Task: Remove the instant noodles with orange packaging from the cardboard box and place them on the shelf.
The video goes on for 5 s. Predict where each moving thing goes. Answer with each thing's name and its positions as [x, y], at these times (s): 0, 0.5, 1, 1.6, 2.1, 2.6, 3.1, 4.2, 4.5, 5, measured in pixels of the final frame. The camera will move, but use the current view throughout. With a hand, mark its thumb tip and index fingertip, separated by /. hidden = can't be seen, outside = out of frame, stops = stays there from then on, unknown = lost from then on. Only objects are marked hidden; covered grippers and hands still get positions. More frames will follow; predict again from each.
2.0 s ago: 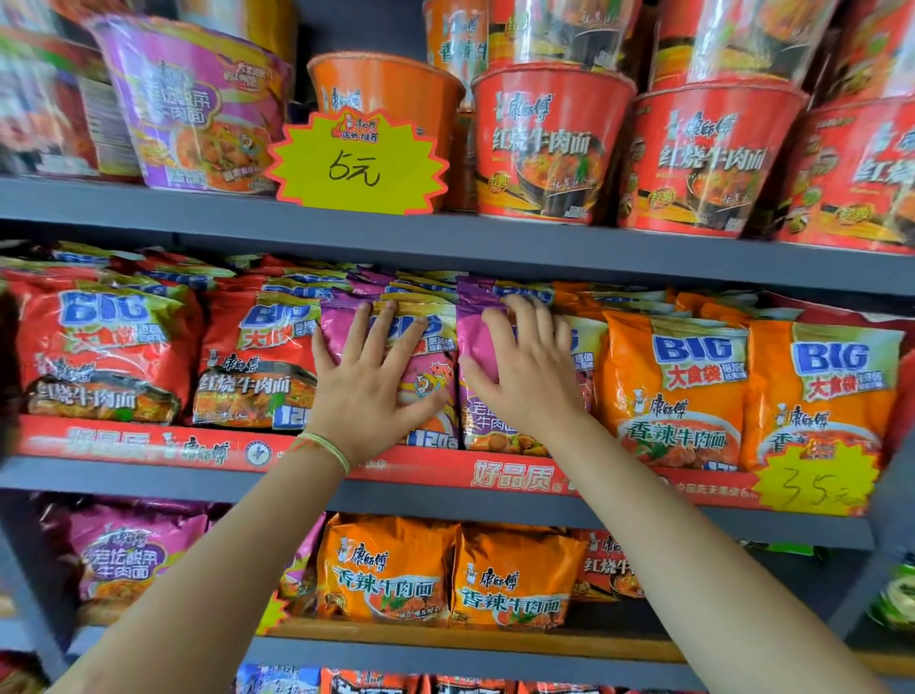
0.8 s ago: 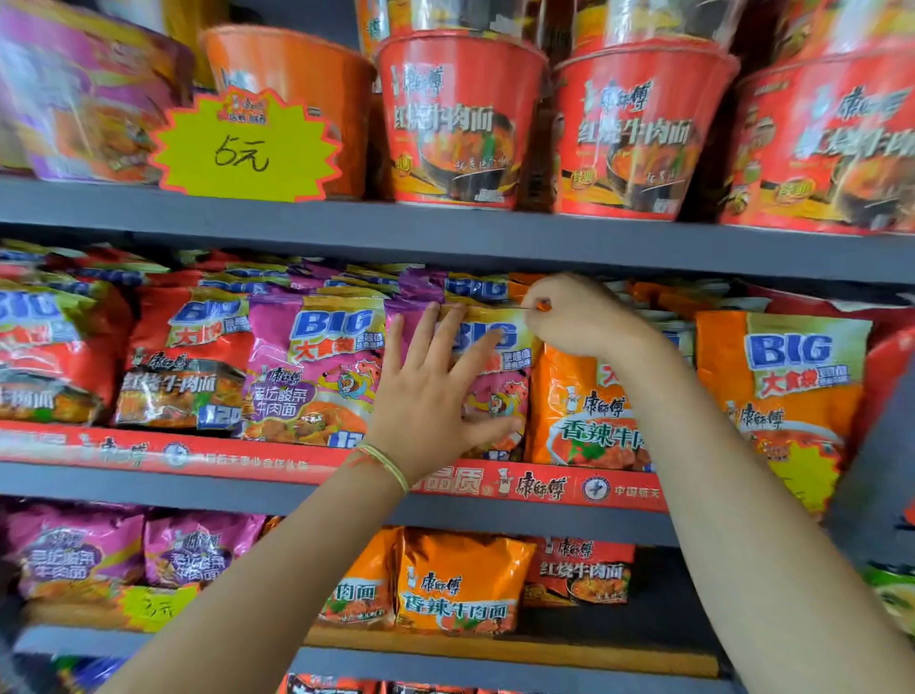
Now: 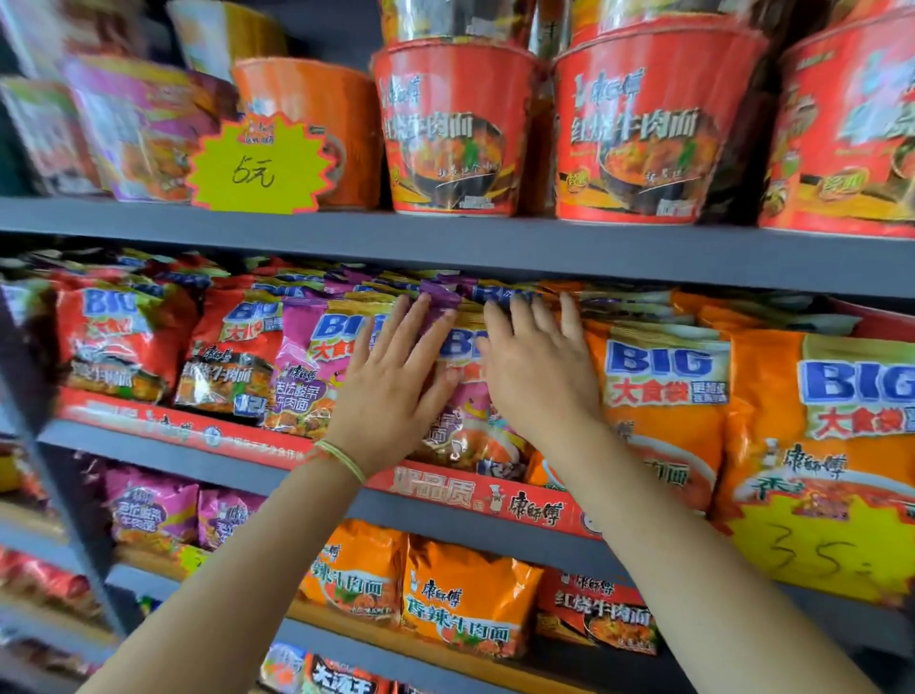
red BIG noodle packet: [122, 341] [122, 341] [122, 341] [123, 338] [126, 333] [117, 333] [135, 334] [99, 331] stops
red BIG noodle packet: [233, 355] [233, 355] [233, 355] [211, 351] [224, 352] [200, 349] [212, 349] [243, 354] [239, 352] [222, 354]
purple BIG noodle packet: [457, 393] [497, 391] stops
left hand: [454, 368]/[446, 314] [235, 362]/[243, 327] [151, 348]/[155, 311] [147, 319]/[163, 284] [161, 383]/[153, 290] [147, 366]/[159, 289] [175, 276]/[184, 285] [223, 415]/[246, 324] [224, 404]/[247, 322] [231, 387]/[243, 322]
right hand: [488, 339]/[499, 304] [304, 335]/[332, 295] [266, 305]/[279, 283] [207, 291]/[216, 298] [214, 283]/[223, 298] [200, 279]/[202, 295] [199, 276]/[216, 296] [248, 273]/[276, 300] [201, 269]/[265, 299] [245, 250]/[277, 254]

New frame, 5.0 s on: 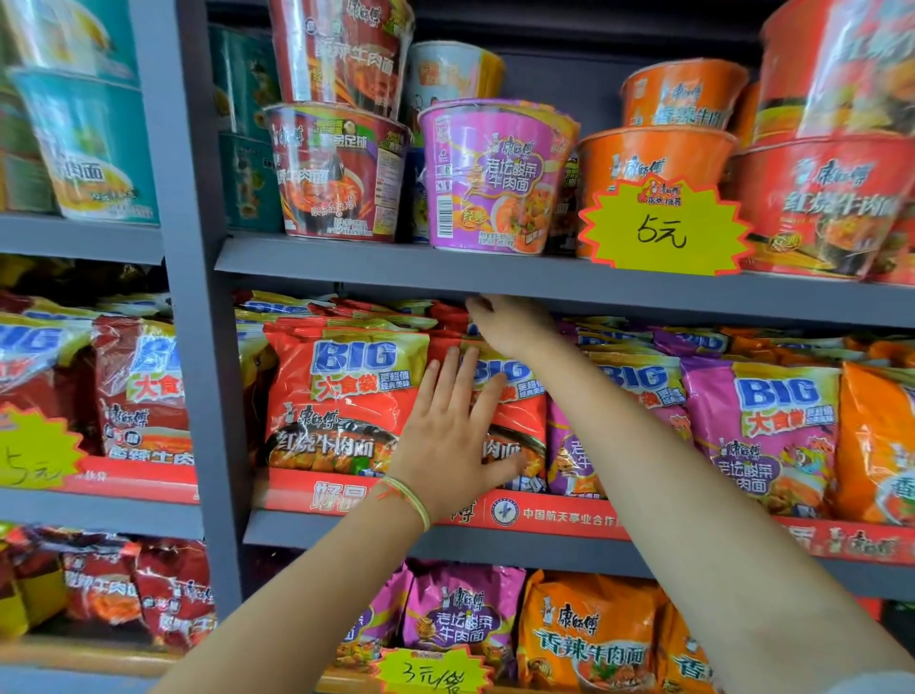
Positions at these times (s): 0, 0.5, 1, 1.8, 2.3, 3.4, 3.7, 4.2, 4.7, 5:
left hand: [526, 453]/[495, 378] [497, 478]/[467, 358] [495, 445]/[465, 350] [413, 378]/[401, 326] [360, 328]/[361, 317] [382, 326]/[367, 327] [413, 341]/[405, 324] [437, 342]/[427, 326] [502, 414]/[470, 341] [502, 433]/[467, 340]
right hand: [465, 299]/[475, 302] [431, 314]/[461, 327] [441, 291]/[449, 294] [460, 321]/[473, 340] [390, 333]/[404, 326] [404, 320]/[444, 337] [464, 348]/[476, 354] [451, 339]/[473, 358] [465, 332]/[484, 340] [464, 313]/[499, 347]

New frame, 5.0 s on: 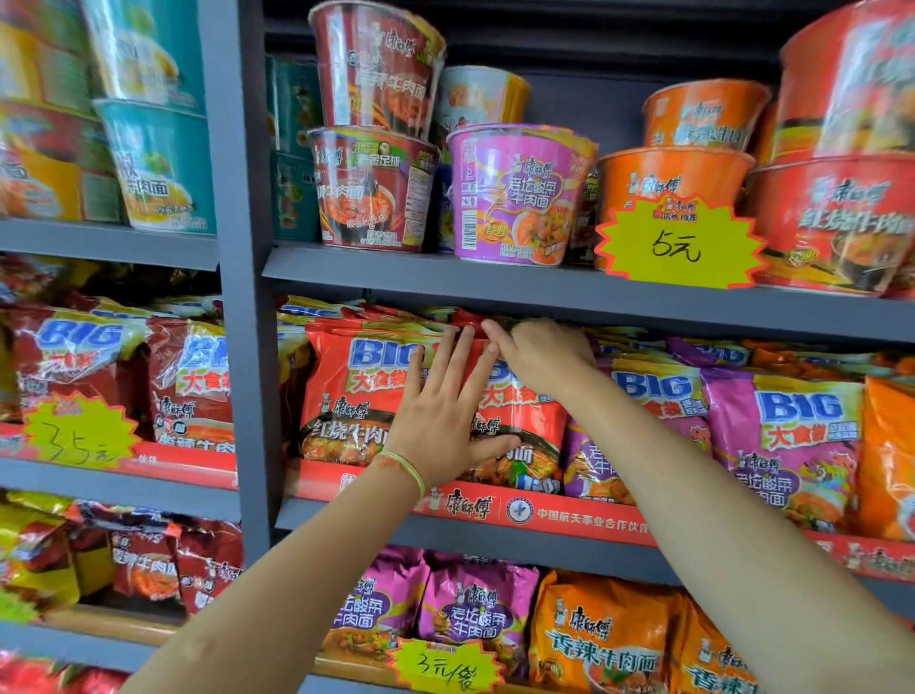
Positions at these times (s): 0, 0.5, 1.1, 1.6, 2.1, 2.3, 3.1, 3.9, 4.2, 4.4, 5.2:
left hand: [518, 436]/[487, 346] [443, 381]/[424, 341] [395, 390]/[383, 354] [388, 435]/[361, 381] [388, 435]/[361, 384] [396, 433]/[363, 385] [467, 407]/[420, 354] [551, 406]/[534, 346] [563, 430]/[543, 353] [563, 439]/[548, 361] [74, 410]/[80, 384]
right hand: [485, 321]/[517, 354] [460, 382]/[472, 334] [453, 377]/[457, 341] [329, 330]/[343, 340] [351, 322]/[341, 299] [381, 343]/[365, 324] [466, 331]/[472, 333] [559, 340]/[559, 351] [571, 335]/[574, 340] [581, 349]/[582, 340] [119, 394]/[132, 392]

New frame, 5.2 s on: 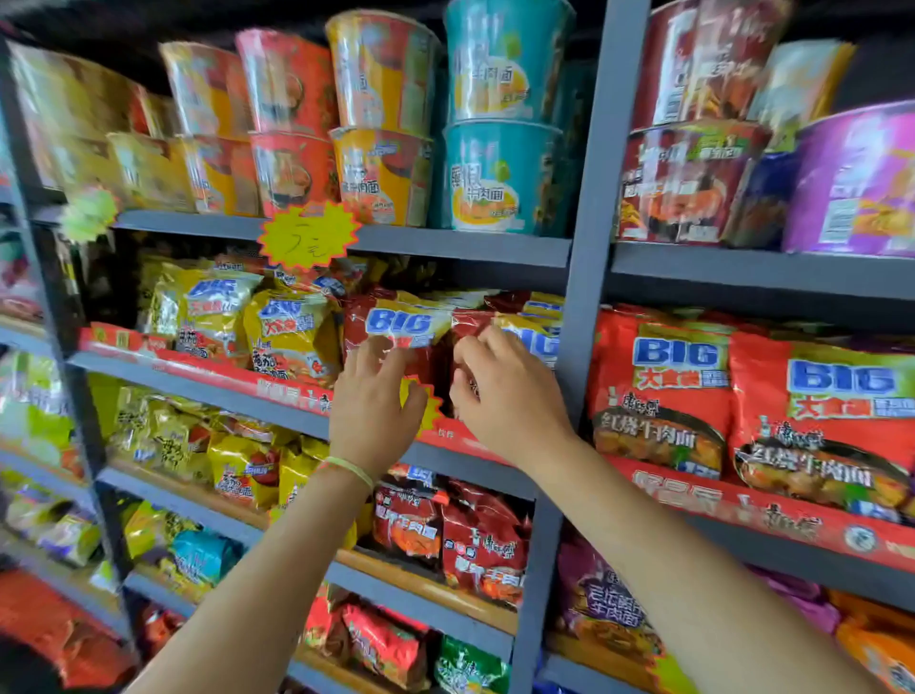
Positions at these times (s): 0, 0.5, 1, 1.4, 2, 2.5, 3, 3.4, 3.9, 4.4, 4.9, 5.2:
dark red BIG noodle packet: [508, 372] [496, 364] [487, 365] [499, 370] [503, 364] [505, 369] [500, 369] [506, 368] [507, 366] [500, 367] [518, 370] [519, 369]
left hand: [414, 384]/[406, 363] [404, 378]/[411, 341] [419, 398]/[413, 339] [403, 376]/[408, 333] [447, 339]/[432, 316] [443, 364]/[445, 307] [465, 373]/[449, 303] [463, 365]/[442, 312] [443, 309]/[429, 304] [500, 340]/[508, 322] [543, 304]/[545, 312] [542, 307]/[544, 318]
right hand: [463, 374]/[467, 373] [436, 316]/[448, 310] [435, 303]/[441, 310] [449, 292]/[457, 291] [458, 290]/[486, 320] [493, 322]/[501, 315] [476, 312]/[484, 317] [483, 298]/[491, 305] [477, 309]/[498, 294] [556, 346]/[554, 338] [616, 332]/[600, 322] [605, 323]/[596, 324]

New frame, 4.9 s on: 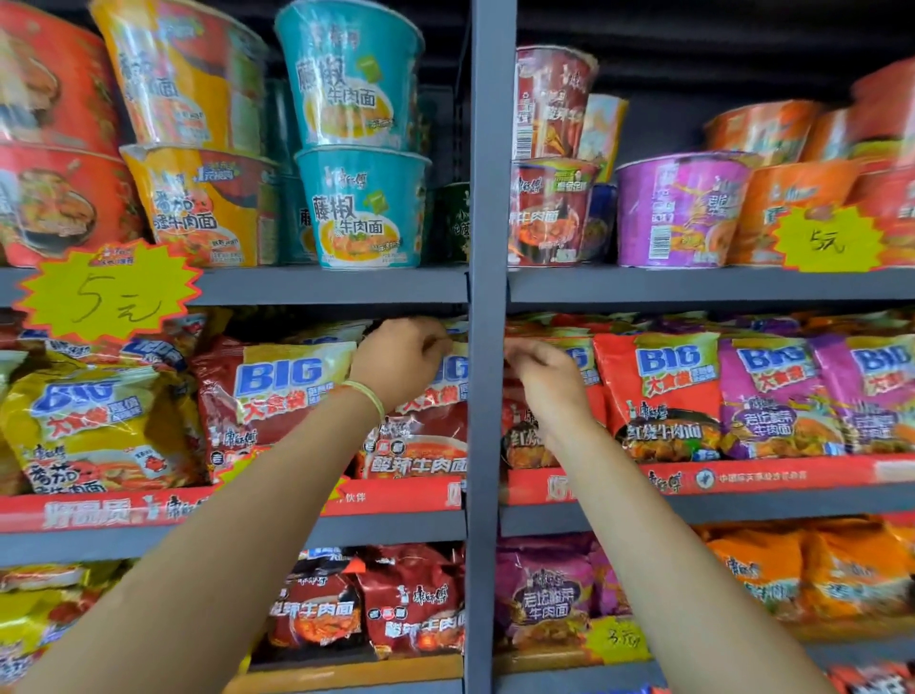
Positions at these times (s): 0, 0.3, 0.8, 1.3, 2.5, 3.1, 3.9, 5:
left hand: [441, 336]/[442, 343] [440, 339]/[442, 349] [465, 451]/[455, 372] [474, 455]/[455, 366] [296, 413]/[290, 360] [308, 403]/[276, 366] [325, 421]/[296, 339] [330, 347]/[324, 345]
right hand: [512, 352]/[497, 345] [501, 346]/[492, 347] [504, 364]/[501, 360] [497, 351]/[492, 354] [323, 355]/[332, 336] [312, 344]/[332, 352] [333, 334]/[333, 341] [374, 387]/[392, 335]

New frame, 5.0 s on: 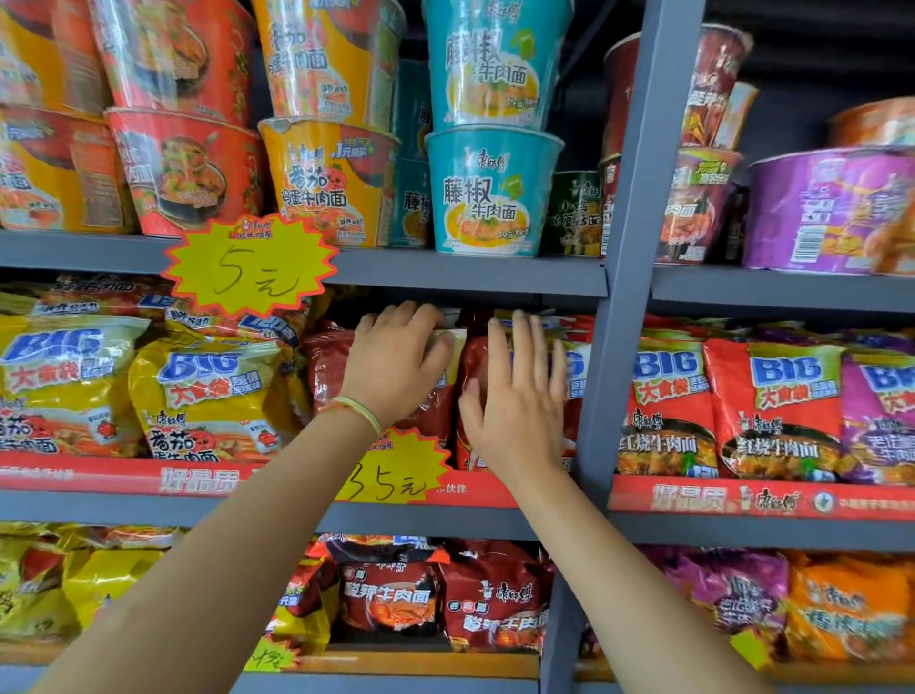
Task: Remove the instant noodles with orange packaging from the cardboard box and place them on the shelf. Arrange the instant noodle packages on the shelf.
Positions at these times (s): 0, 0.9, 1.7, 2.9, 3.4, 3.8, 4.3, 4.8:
dark red BIG noodle packet: [383, 393] [382, 393] [382, 393] [387, 397] [419, 388] hidden hidden hidden
dark red BIG noodle packet: [522, 403] [524, 406] [529, 403] [524, 402] [553, 401] hidden hidden hidden
left hand: [440, 334]/[429, 332] [549, 339]/[545, 334] [519, 318]/[522, 317] [441, 355]/[424, 331] [369, 409]/[369, 409] outside unknown
right hand: [481, 378]/[501, 326] [472, 406]/[502, 360] [487, 400]/[504, 361] [488, 384]/[495, 345] [427, 458]/[412, 454] outside unknown

